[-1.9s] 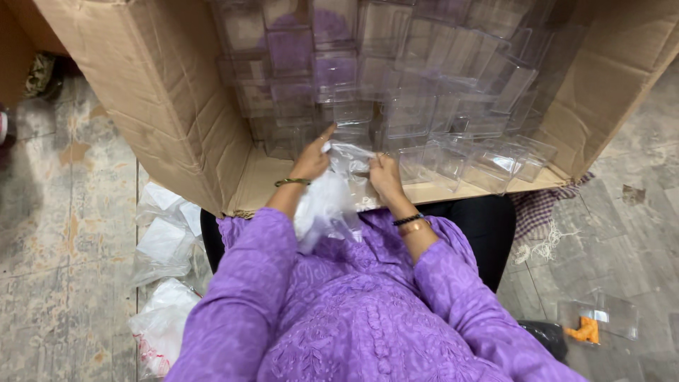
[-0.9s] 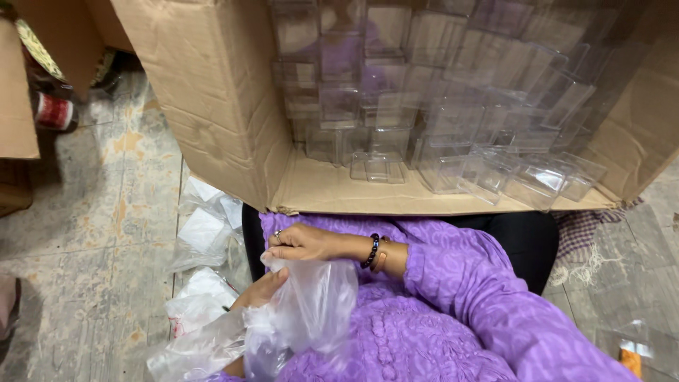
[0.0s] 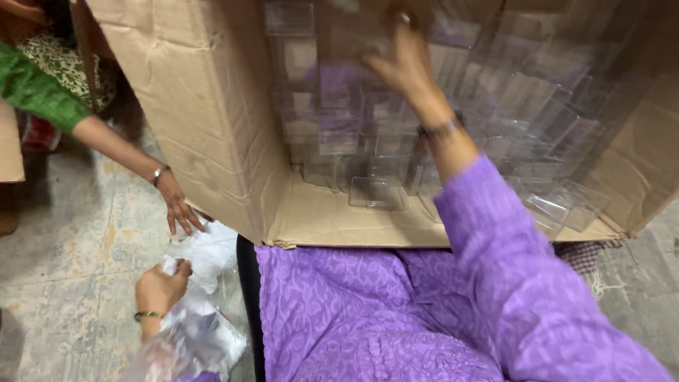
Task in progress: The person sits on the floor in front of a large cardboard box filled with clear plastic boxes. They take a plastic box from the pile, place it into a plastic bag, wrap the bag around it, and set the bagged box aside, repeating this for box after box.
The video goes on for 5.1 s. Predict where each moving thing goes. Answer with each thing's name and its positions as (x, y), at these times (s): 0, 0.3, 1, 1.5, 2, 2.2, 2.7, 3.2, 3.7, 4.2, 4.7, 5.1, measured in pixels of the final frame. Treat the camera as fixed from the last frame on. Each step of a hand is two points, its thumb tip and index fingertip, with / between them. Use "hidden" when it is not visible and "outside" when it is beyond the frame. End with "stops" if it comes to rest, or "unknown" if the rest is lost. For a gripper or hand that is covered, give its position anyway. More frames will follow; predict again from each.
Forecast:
bunch of thin plastic bags: (175, 334) (238, 314) (356, 265) (354, 289) (315, 258) (352, 275) (334, 247) (327, 262) (315, 289) (311, 320) (300, 364) (216, 327)
clear plastic box: (387, 32) (371, 192) (385, 188) (385, 188) (385, 188) (385, 188) (385, 188) (374, 192) (338, 241) (330, 262) (340, 292) (173, 261)
thin clear plastic bag: hidden hidden hidden hidden (369, 276) (393, 277) (368, 204) (367, 215) (338, 249) (326, 259) (341, 287) (176, 261)
left hand: (198, 255)/(183, 264) (271, 223)/(280, 209) (372, 216)/(370, 207) (373, 227)/(362, 248) (356, 199)/(357, 190) (404, 244)/(400, 237) (344, 192)/(343, 176) (337, 193)/(338, 171) (303, 221)/(306, 228) (303, 247)/(314, 244) (299, 286)/(336, 297) (167, 260)/(195, 261)
right hand: (361, 59)/(391, 15) (375, 186)/(390, 169) (409, 204)/(405, 212) (417, 220)/(411, 230) (405, 234)/(404, 235) (412, 219)/(411, 223) (392, 198)/(397, 188) (407, 192)/(405, 207) (367, 224)/(369, 239) (359, 237)/(362, 249) (309, 282)/(310, 280) (303, 54)/outside

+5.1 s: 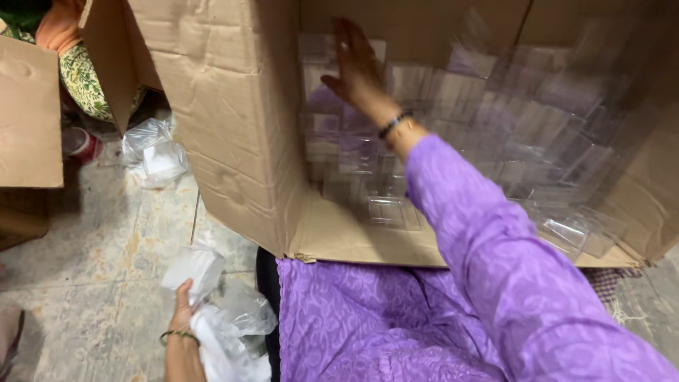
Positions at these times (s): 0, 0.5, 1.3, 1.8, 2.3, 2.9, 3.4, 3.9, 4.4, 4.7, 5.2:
bunch of thin plastic bags: (228, 340) (219, 341) (399, 248) (394, 267) (391, 277) (386, 290) (344, 239) (347, 273) (341, 334) (330, 352) (190, 363)
clear plastic box: (193, 271) (214, 256) stops
clear plastic box: (363, 58) (395, 185) (411, 199) (411, 199) (411, 199) (411, 199) (411, 199) (397, 216) (373, 265) (375, 279) (204, 287)
thin clear plastic bag: (195, 271) (220, 263) stops
thin clear plastic bag: hidden hidden hidden hidden hidden hidden (384, 216) (385, 244) (361, 280) (353, 293) (196, 290)
left hand: (186, 270)/(211, 272) (206, 276)/(212, 281) (390, 222)/(390, 218) (400, 244)/(392, 235) (400, 251)/(392, 239) (392, 243)/(392, 250) (371, 182)/(370, 178) (360, 188)/(367, 197) (350, 239)/(358, 239) (362, 277)/(374, 264) (175, 299)/(184, 287)
right hand: (327, 80)/(337, 26) (401, 175)/(402, 157) (400, 246)/(398, 229) (418, 236)/(415, 234) (417, 241)/(414, 248) (418, 242)/(415, 248) (416, 199)/(416, 195) (422, 194)/(419, 212) (400, 233)/(398, 242) (403, 241)/(402, 247) (454, 232)/(461, 203)

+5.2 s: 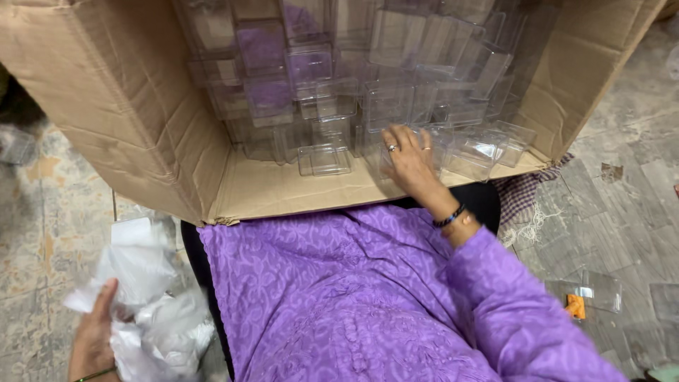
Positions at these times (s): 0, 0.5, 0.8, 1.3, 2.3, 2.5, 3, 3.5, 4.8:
bunch of thin plastic bags: (143, 345) (173, 296) (199, 277) (325, 240) (305, 248) (307, 252) (306, 254) (304, 251) (302, 230)
clear plastic box: (140, 271) (163, 243) hidden hidden hidden hidden hidden hidden hidden
clear plastic box: (428, 149) (434, 149) (425, 159) (385, 197) (331, 195) (330, 198) (330, 198) (328, 200) (320, 144)
thin clear plastic bag: (133, 276) (162, 246) hidden hidden hidden hidden hidden hidden hidden
left hand: (107, 289)/(119, 276) (147, 240)/(124, 257) (228, 221)/(229, 217) (341, 191)/(352, 157) (317, 207)/(311, 163) (329, 215)/(320, 168) (324, 216)/(317, 166) (322, 220)/(315, 168) (292, 166)/(301, 183)
right hand: (382, 167)/(382, 136) (423, 153)/(433, 135) (417, 172)/(431, 146) (406, 196)/(409, 172) (344, 217)/(350, 168) (345, 218)/(350, 169) (344, 220)/(350, 169) (340, 227)/(345, 171) (333, 163)/(320, 128)

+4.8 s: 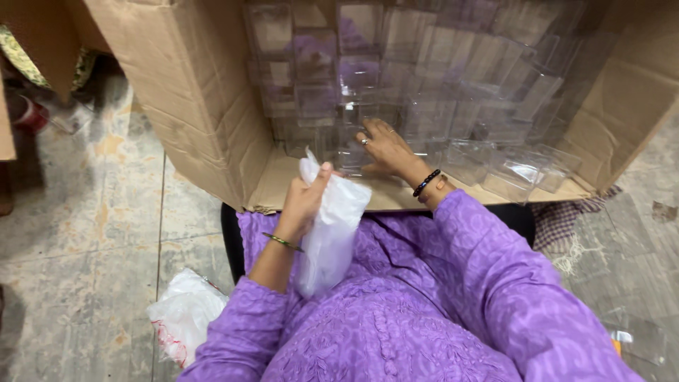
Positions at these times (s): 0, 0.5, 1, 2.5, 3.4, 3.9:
bunch of thin plastic bags: (329, 228) (348, 202) (346, 230) (327, 200) (298, 277) (194, 305)
clear plastic box: (355, 149) (359, 142) (359, 142) (354, 146) (361, 208) (168, 240)
thin clear plastic bag: hidden hidden hidden (351, 155) (350, 222) (166, 242)
left hand: (328, 166)/(333, 183) (354, 167)/(347, 166) (354, 185)/(349, 176) (339, 133)/(332, 127) (344, 214)/(351, 208) (147, 229)/(174, 226)
right hand: (366, 169)/(357, 134) (363, 185)/(364, 173) (374, 176)/(370, 183) (375, 125)/(376, 126) (372, 179)/(363, 178) (359, 208)/(360, 213)

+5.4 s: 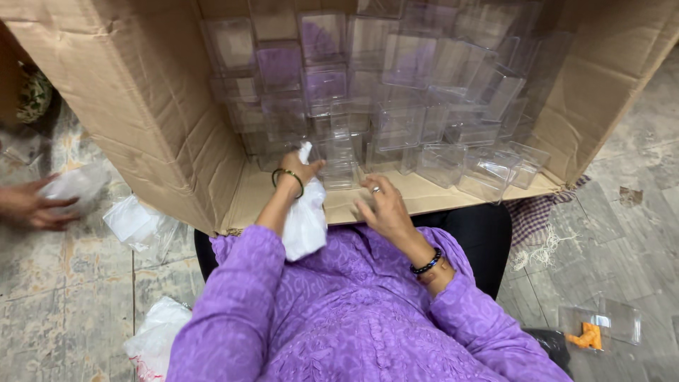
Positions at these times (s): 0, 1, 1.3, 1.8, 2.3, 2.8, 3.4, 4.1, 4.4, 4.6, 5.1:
bunch of thin plastic bags: (303, 212) (326, 244) (329, 250) (326, 250) (310, 213) (312, 229) (212, 316) (184, 299) (237, 247) (292, 216) (318, 216)
clear plastic box: (337, 161) (335, 155) (335, 155) (335, 155) (335, 155) (340, 175) (225, 230) (166, 232) (165, 226) stops
clear plastic box: hidden hidden hidden hidden hidden hidden hidden (384, 141) (333, 150) (330, 143) (335, 154)
thin clear plastic bag: hidden hidden hidden hidden (335, 175) (343, 191) (225, 239) (167, 235) stops
left hand: (327, 156)/(311, 156) (327, 205)/(326, 194) (335, 198)/(334, 204) (336, 207)/(344, 216) (311, 151)/(311, 145) (315, 155)/(322, 172) (195, 253)/(230, 254) (181, 237)/(160, 260) (236, 202)/(238, 203) (291, 170)/(288, 177) (313, 178)/(309, 174)
right hand: (357, 202)/(362, 183) (355, 188)/(353, 196) (360, 188)/(356, 195) (362, 192)/(356, 206) (356, 143)/(358, 146) (362, 143)/(366, 156) (329, 182)/(334, 169) (383, 150)/(395, 114) (323, 157)/(329, 128) (325, 148)/(333, 127) (336, 171)/(336, 177)

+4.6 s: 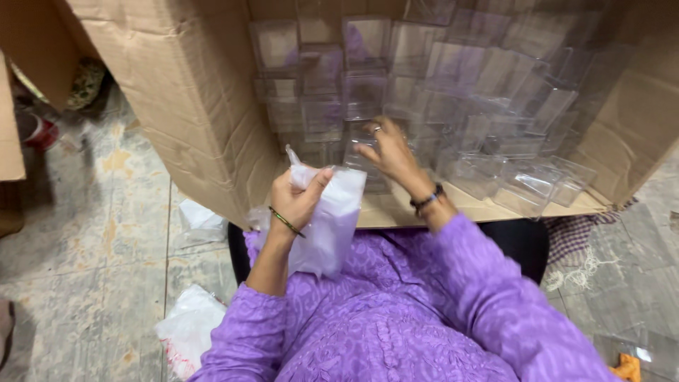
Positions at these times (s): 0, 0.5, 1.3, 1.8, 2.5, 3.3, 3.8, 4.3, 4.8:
bunch of thin plastic bags: (324, 218) (349, 219) (358, 249) (340, 203) (326, 257) (295, 296) (269, 329) (203, 316) (220, 289)
clear plastic box: (364, 146) (370, 158) (370, 158) (373, 158) (353, 195) (334, 215) (336, 301) (197, 261) hidden
thin clear plastic bag: hidden hidden hidden (369, 161) (346, 209) (324, 230) (335, 317) (195, 265) hidden
left hand: (327, 171)/(322, 178) (348, 181)/(343, 177) (358, 203)/(365, 209) (350, 132)/(345, 133) (328, 181)/(341, 181) (286, 196)/(318, 196) (286, 264)/(314, 286) (193, 257)/(216, 277) (238, 242)/(232, 246)
right hand: (358, 152)/(368, 131) (370, 175)/(369, 181) (389, 191)/(386, 203) (388, 140)/(383, 145) (383, 180)/(384, 192) (364, 189)/(364, 201) (329, 212)/(339, 213) (511, 217)/(549, 170) (524, 222)/(525, 171)

